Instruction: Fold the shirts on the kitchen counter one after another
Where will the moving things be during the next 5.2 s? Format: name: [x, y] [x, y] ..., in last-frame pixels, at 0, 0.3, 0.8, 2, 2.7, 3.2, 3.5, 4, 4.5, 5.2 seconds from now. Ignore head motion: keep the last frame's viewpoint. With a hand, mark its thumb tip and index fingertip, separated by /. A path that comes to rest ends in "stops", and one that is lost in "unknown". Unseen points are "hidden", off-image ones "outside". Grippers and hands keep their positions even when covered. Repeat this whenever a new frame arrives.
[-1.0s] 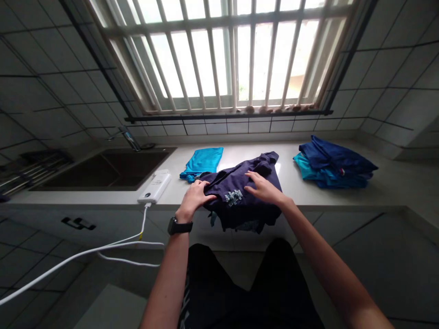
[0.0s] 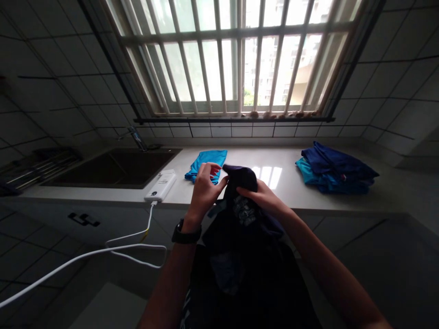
dark purple T-shirt with patterned shoulders: [240, 219] [241, 206] [239, 224] [250, 197] [247, 201] [252, 199] stops
left hand: [229, 177]/[223, 172] [241, 195]/[238, 196] [243, 195]/[236, 197] [211, 154]/[214, 159] [239, 185]/[235, 177] [238, 181]/[237, 174] stops
right hand: [237, 191]/[235, 186] [253, 175]/[244, 179] [267, 229]/[251, 216] [281, 169]/[279, 162] [258, 183]/[260, 178] unknown

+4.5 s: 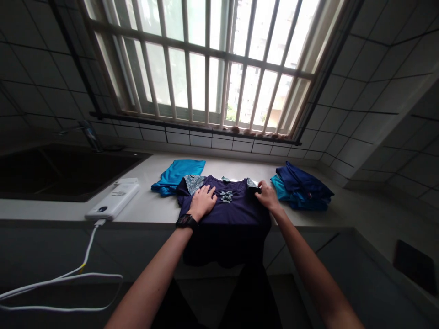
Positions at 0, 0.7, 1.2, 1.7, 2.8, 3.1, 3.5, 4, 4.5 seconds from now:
dark purple T-shirt with patterned shoulders: [226, 216] [227, 218] [224, 218] [225, 219] [227, 216] [225, 215] [225, 198] [227, 213] [230, 209]
left hand: [214, 195]/[214, 188] [213, 197]/[213, 189] [181, 181]/[181, 183] [191, 191]/[185, 191] [209, 198]/[202, 189] [203, 190]/[205, 187] [208, 165]/[212, 157] [198, 207]/[210, 205] [192, 210]/[201, 209]
right hand: [256, 195]/[254, 189] [243, 196]/[246, 189] [242, 196]/[246, 188] [242, 196]/[246, 189] [251, 189]/[253, 188] [249, 193]/[249, 193] [251, 169]/[251, 167] [253, 205]/[251, 204] [259, 214]/[252, 211]

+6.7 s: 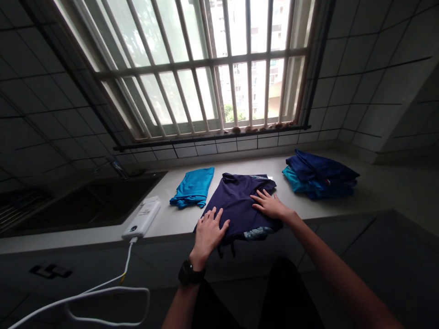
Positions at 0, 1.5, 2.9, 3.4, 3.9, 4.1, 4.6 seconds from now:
dark purple T-shirt with patterned shoulders: [240, 207] [241, 215] [244, 209] [210, 188] [185, 187] stops
left hand: [227, 221]/[223, 210] [222, 196]/[227, 195] [236, 212]/[229, 202] [194, 190]/[197, 184] [193, 197]/[193, 191] stops
right hand: [252, 205]/[249, 196] [253, 194]/[250, 192] [260, 206]/[271, 192] [226, 163]/[221, 159] [190, 192]/[191, 186] [192, 192]/[193, 187] [220, 186]/[219, 188]

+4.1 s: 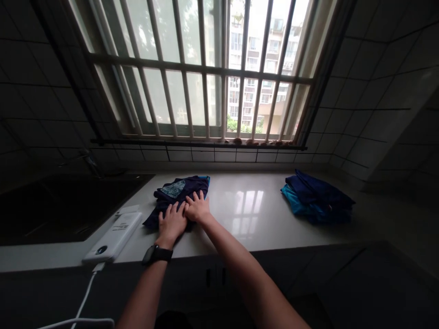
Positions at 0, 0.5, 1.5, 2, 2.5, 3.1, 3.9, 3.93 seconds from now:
blue polo shirt with striped trim: [319, 192] [319, 192] [315, 176] [255, 199] [242, 203] [242, 211] stops
left hand: [183, 212]/[185, 204] [182, 211]/[183, 201] [184, 209]/[182, 201] [184, 209]/[182, 201] [185, 209]/[183, 201] [186, 211]/[184, 203] [224, 208]/[224, 203] [225, 209]/[224, 203]
right hand: [184, 204]/[185, 198] [219, 202]/[217, 202] [312, 140]/[315, 147] [256, 146]/[260, 152] [253, 175]/[249, 172] [236, 209]/[238, 202] [238, 213]/[241, 214] [238, 213]/[241, 214]

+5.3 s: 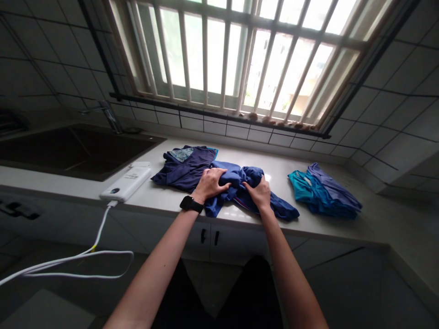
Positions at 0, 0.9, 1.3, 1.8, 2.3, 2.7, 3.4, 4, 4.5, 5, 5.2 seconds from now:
blue polo shirt with striped trim: [241, 189] [240, 191] [239, 191] [238, 191] [239, 191] [239, 191] [239, 221] [251, 212] [239, 197] [248, 205] [248, 206]
left hand: [228, 182]/[227, 172] [221, 173]/[225, 168] [228, 184]/[226, 175] [228, 183]/[226, 175] [227, 183]/[226, 175] [228, 183]/[226, 175] [221, 165]/[211, 178] [229, 211]/[221, 208] [209, 157]/[210, 149] [230, 211]/[226, 189] [217, 218]/[220, 209]
right hand: [245, 180]/[254, 177] [245, 178]/[250, 180] [241, 182]/[250, 174] [243, 187]/[244, 188] [243, 186]/[244, 187] [244, 186]/[245, 187] [266, 181]/[263, 182] [288, 163]/[288, 166] [281, 156]/[276, 161] [278, 156]/[279, 165] [293, 158]/[289, 158]

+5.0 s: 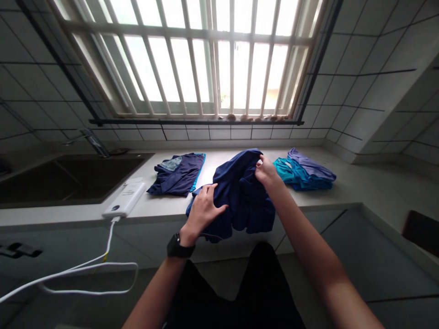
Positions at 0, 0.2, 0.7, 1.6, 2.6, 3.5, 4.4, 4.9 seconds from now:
blue polo shirt with striped trim: [238, 196] [239, 196] [234, 205] [241, 210] [226, 212] hidden [225, 200] [224, 207]
left hand: [224, 204]/[217, 186] [214, 213]/[215, 205] [212, 175]/[215, 179] [229, 189]/[226, 188] [206, 163]/[203, 176] [253, 208]/[263, 200] [209, 164]/[196, 162] [201, 167]/[200, 155]
right hand: [255, 148]/[258, 156] [267, 147]/[265, 148] [220, 206]/[213, 178] [240, 162]/[237, 169] [250, 147]/[245, 159] unknown

